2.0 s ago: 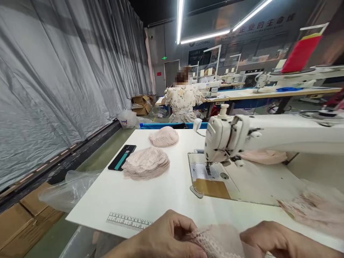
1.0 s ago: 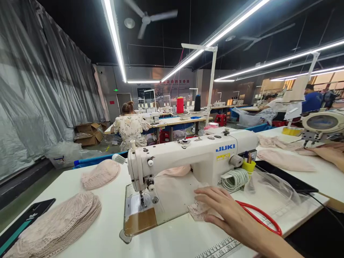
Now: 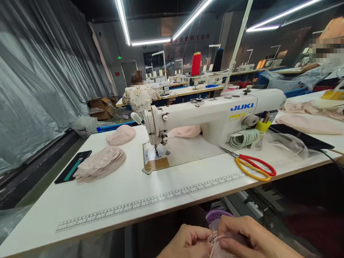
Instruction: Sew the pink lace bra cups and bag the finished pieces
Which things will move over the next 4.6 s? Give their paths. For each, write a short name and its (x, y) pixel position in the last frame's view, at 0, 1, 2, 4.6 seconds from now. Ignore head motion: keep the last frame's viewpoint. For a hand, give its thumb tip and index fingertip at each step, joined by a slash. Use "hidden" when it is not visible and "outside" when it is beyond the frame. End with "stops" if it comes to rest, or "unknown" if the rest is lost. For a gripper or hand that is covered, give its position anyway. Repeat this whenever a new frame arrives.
bunch of pink lace and mesh pieces: (218, 245) (200, 247) (195, 240) (186, 249)
left hand: (223, 250)/outside outside (192, 244)/(199, 249) outside

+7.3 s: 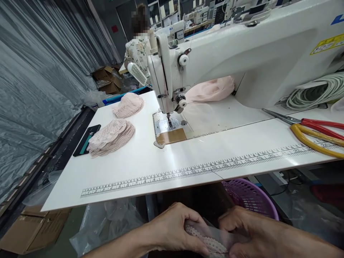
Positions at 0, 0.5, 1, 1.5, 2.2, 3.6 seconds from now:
bunch of pink lace and mesh pieces: (211, 240) (207, 233) (206, 232) (208, 233) (211, 236) (211, 235)
left hand: outside/(211, 240) (206, 249)/(205, 227) (211, 246)/(200, 230) (203, 239)/(205, 232) (212, 247)/(211, 239) (215, 238)/(207, 236)

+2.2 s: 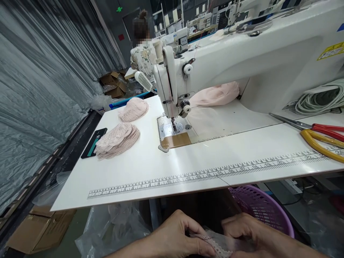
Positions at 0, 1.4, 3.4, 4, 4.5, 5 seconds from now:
bunch of pink lace and mesh pieces: (218, 244) (218, 243) (203, 231) (212, 235) (217, 240) (215, 247)
left hand: (219, 256)/(218, 248) (223, 246)/(214, 244) (193, 243)/(195, 205) (189, 228)/(204, 218) (213, 257)/(210, 246) (199, 257)/(206, 249)
right hand: outside (222, 249)/(227, 252) unknown

